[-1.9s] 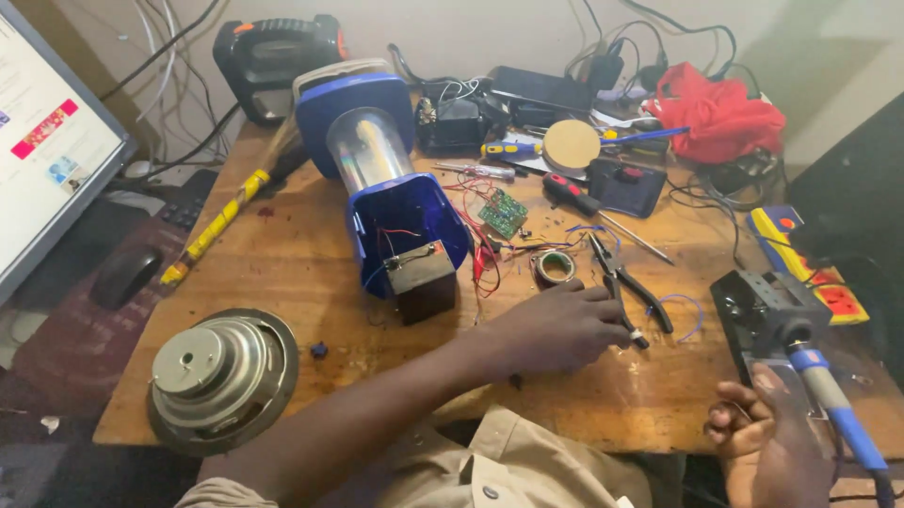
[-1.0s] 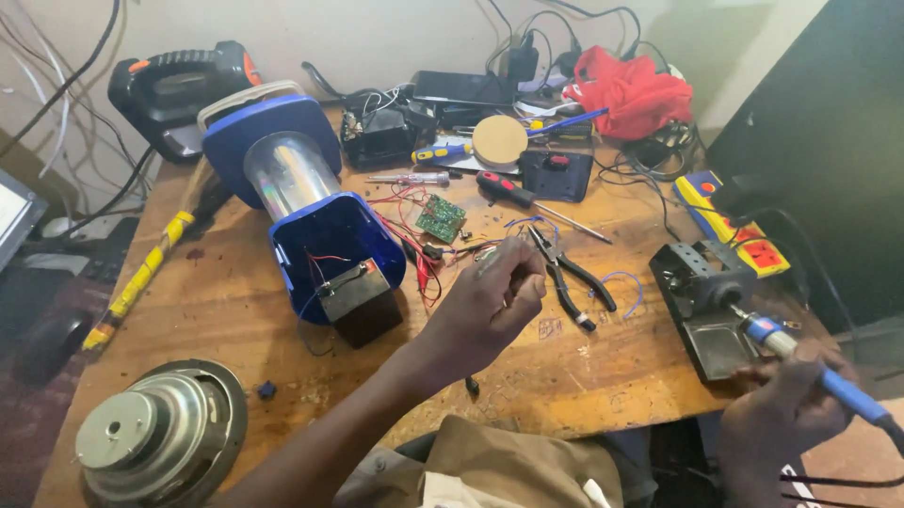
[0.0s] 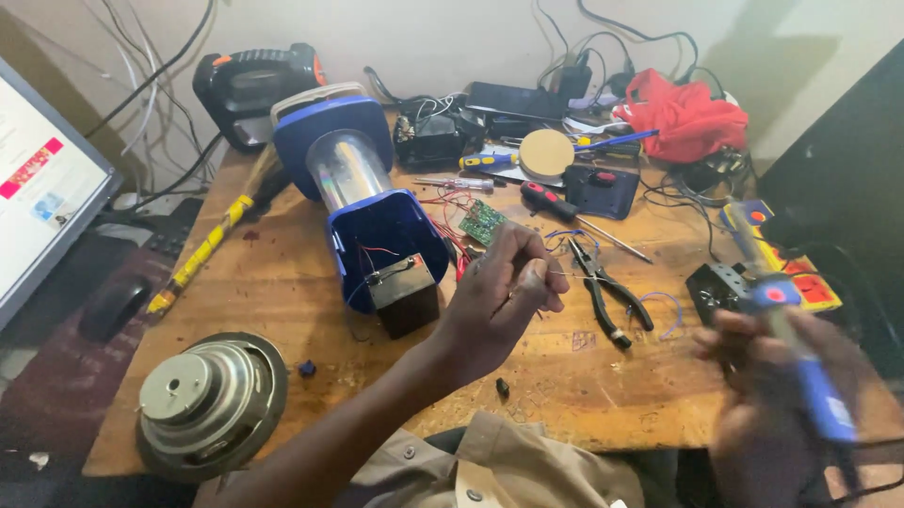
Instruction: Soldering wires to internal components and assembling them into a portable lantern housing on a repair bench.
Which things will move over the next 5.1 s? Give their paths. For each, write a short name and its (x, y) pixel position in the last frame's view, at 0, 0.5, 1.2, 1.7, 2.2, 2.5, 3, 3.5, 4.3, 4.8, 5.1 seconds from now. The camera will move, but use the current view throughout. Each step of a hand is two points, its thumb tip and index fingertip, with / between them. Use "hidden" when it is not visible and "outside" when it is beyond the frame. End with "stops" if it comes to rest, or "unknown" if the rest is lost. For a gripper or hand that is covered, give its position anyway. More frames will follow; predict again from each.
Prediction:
blue soldering iron: (788, 327) (577, 279) (497, 254) (496, 271) (472, 222) (465, 206) (465, 205) (469, 204) (455, 206) (423, 220) (445, 224)
thin silver solder wire: (568, 274) (513, 293) (439, 262) (348, 247) (366, 254) (365, 253) (363, 255) (364, 254) (325, 240) (346, 247) (362, 245)
left hand: (540, 266)/(543, 269) (481, 299)/(487, 287) (422, 250)/(419, 259) (346, 228)/(349, 225) (352, 241)/(355, 237) (357, 240)/(356, 233) (358, 240)/(357, 234) (354, 240)/(354, 233) (336, 234)/(331, 237) (347, 242)/(343, 248) (331, 242)/(338, 242)
right hand: (784, 347)/(809, 320) (536, 300)/(575, 279) (463, 270)/(490, 244) (505, 260)/(496, 257) (478, 191)/(460, 219) (466, 176)/(453, 204) (466, 176)/(453, 202) (470, 177)/(461, 198) (439, 214)/(454, 200) (395, 238)/(420, 212) (413, 254)/(441, 190)

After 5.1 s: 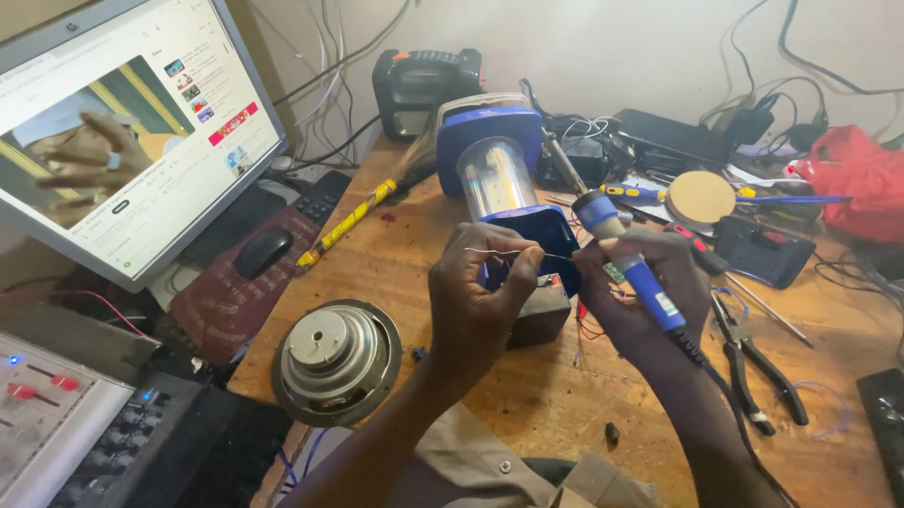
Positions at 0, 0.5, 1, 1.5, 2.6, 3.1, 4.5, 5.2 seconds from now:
blue soldering iron: (619, 251) (645, 220) (632, 208) (633, 208) (630, 207) (630, 209) (738, 188) (700, 271)
left hand: (531, 248)/(528, 248) (516, 255)/(511, 248) (522, 254)/(517, 248) (523, 256)/(519, 248) (522, 256)/(520, 254) (524, 259)/(520, 253) (524, 258)/(549, 241) (518, 256)/(519, 262)
right hand: (570, 272)/(624, 216) (670, 196)/(639, 210) (651, 176)/(616, 208) (649, 176)/(613, 209) (645, 175)/(610, 210) (645, 173)/(612, 207) (775, 161)/(738, 176) (731, 251)/(693, 256)

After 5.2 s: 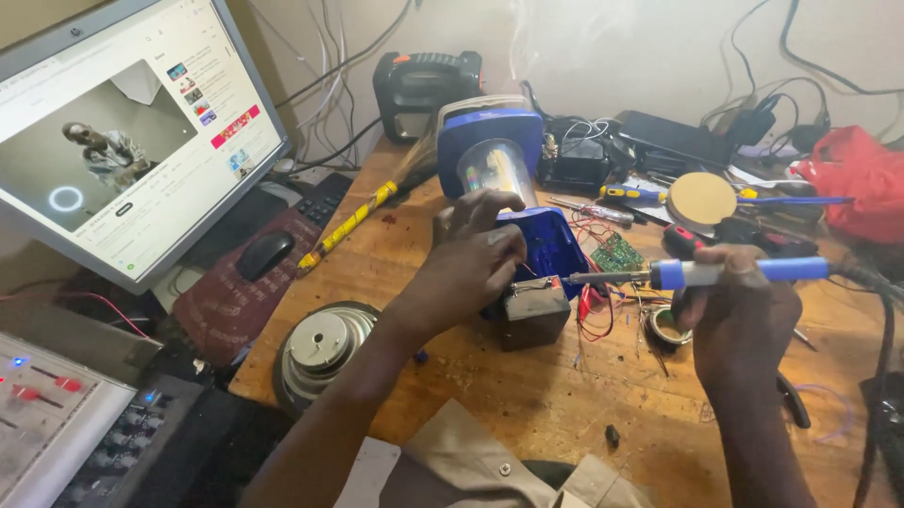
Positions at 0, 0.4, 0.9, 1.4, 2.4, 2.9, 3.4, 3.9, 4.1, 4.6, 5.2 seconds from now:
blue soldering iron: (699, 274) (683, 314) (677, 328) (617, 289) (594, 287) (599, 298) (600, 298) (605, 296) (617, 302) (648, 351) (642, 333)
left hand: (518, 259)/(519, 265) (525, 258)/(526, 269) (525, 260)/(526, 272) (526, 259)/(529, 268) (530, 261)/(528, 268) (529, 263)/(529, 263) (539, 286)/(531, 265) (548, 309)/(530, 258) stops
right hand: (730, 253)/(692, 259) (701, 312)/(685, 304) (693, 327)/(681, 319) (566, 331)/(608, 290) (557, 309)/(586, 290) (561, 307)/(583, 309) (561, 307)/(588, 302) (571, 305)/(593, 303) (577, 308)/(603, 308) (649, 363)/(651, 348) (645, 336)/(639, 324)

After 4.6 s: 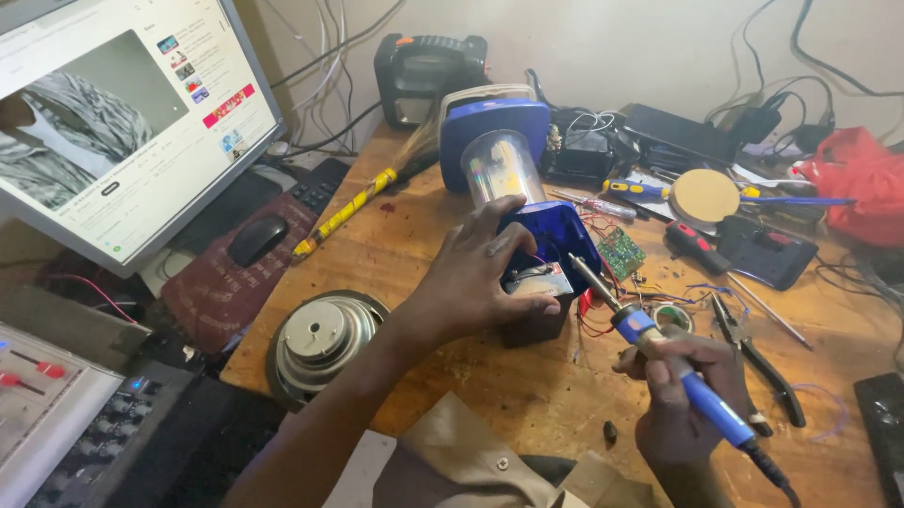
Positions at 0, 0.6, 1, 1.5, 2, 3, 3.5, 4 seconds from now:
blue soldering iron: (657, 349) (649, 330) (648, 332) (654, 334) (653, 334) (671, 325) (687, 324) (711, 325)
right hand: (659, 362)/(659, 346) (654, 333)/(648, 321) (653, 337)/(646, 322) (663, 336)/(653, 321) (659, 330)/(650, 321) (674, 324)/(668, 312) (689, 326)/(686, 316) (708, 333)/(711, 319)

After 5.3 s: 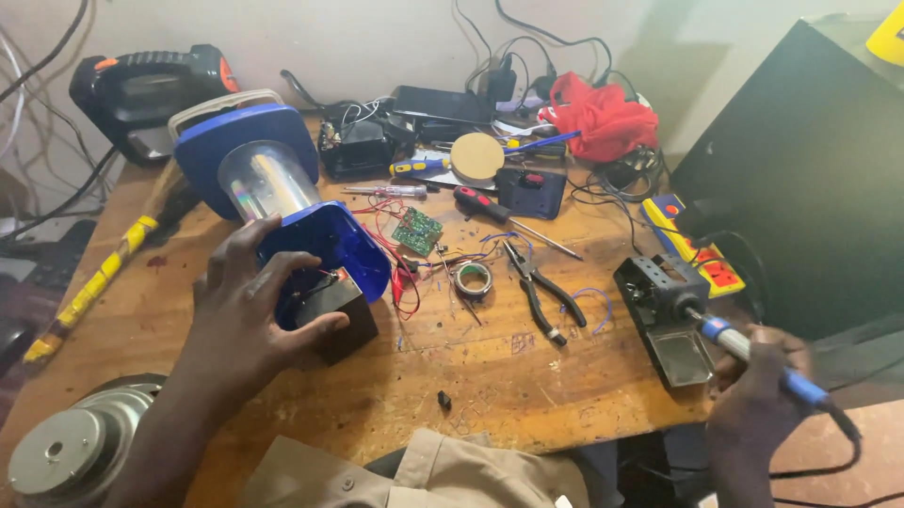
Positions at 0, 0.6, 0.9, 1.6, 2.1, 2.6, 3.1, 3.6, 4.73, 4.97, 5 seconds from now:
blue soldering iron: (737, 346) (675, 357) stops
black rectangular battery: (335, 316) (325, 320) (305, 319) (308, 298) (317, 282) (317, 281) (324, 284) (326, 284) (314, 293) (307, 291) (307, 295)
left hand: (342, 323)/(315, 268) (338, 328)/(308, 269) (302, 332)/(266, 265) (274, 312)/(230, 241) (263, 312)/(225, 245) (264, 313)/(225, 245) (258, 312)/(224, 249) (246, 313)/(221, 253) (290, 317)/(214, 259) (259, 328)/(219, 272) (259, 328)/(228, 272)
right hand: (765, 338)/(750, 334) (552, 315)/(541, 313) (343, 342)/(369, 263) (301, 349)/(341, 267) (302, 328)/(346, 259) (303, 324)/(349, 256) (308, 330)/(354, 259) (320, 341)/(362, 254) (349, 318)/(333, 253) (343, 315)/(325, 248) (343, 314)/(327, 248)

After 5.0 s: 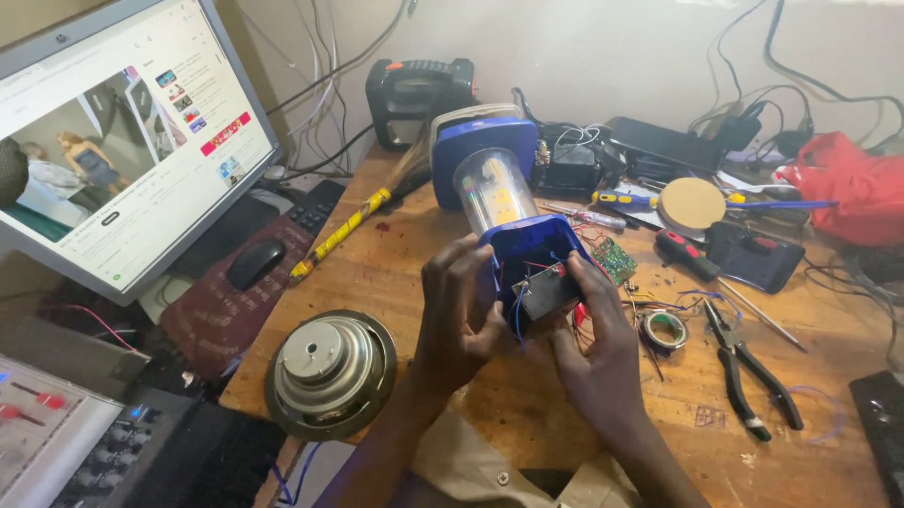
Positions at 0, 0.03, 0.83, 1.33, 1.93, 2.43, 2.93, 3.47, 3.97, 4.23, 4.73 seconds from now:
black rectangular battery: (547, 294) (546, 297) (550, 294) (549, 296) (555, 300) (561, 305) stops
thin blue wire: (517, 313) (517, 313) (524, 322) (529, 327) hidden hidden hidden hidden (525, 296) (534, 287) hidden
left hand: (489, 311)/(486, 255) (492, 311)/(495, 258) (512, 330)/(525, 324) (499, 313)/(508, 318) (574, 287)/(586, 295) (603, 315)/(615, 293) (556, 283)/(571, 278) (543, 267)/(557, 269) (511, 283)/(524, 289) (523, 281)/(543, 269) (567, 318)/(562, 263)
right hand: (563, 324)/(570, 260) (564, 324)/(572, 259) (592, 309)/(583, 274) (559, 340)/(548, 327) (580, 337)/(564, 328) (621, 346)/(606, 325) (855, 385)/(846, 364) (786, 397)/(779, 376) (836, 452)/(822, 444) outside outside

